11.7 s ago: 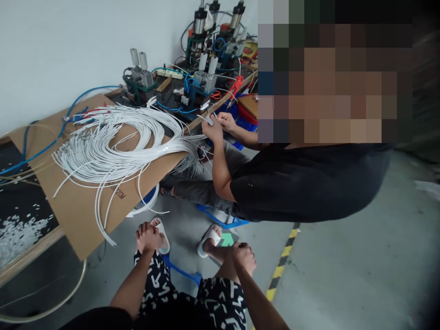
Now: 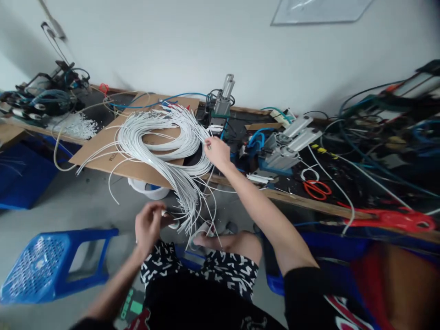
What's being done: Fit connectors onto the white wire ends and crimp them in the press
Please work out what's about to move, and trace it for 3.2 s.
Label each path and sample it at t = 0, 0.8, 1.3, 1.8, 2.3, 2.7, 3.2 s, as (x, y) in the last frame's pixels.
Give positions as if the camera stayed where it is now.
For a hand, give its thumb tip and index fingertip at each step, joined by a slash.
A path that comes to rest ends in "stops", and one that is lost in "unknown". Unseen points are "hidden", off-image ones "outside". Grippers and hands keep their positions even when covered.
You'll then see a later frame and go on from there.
small bunch of white wires: (205, 139) (258, 171) (245, 227) (230, 200) (223, 211) (215, 227) (202, 172)
single white wire: hidden hidden hidden hidden (245, 214) (237, 233) (245, 237)
right hand: (206, 144)/(205, 143) (248, 167)/(239, 176) (231, 219)/(218, 218) (226, 207)/(215, 201) (239, 211)/(221, 201) (235, 225)/(218, 215) (255, 232)/(229, 218)

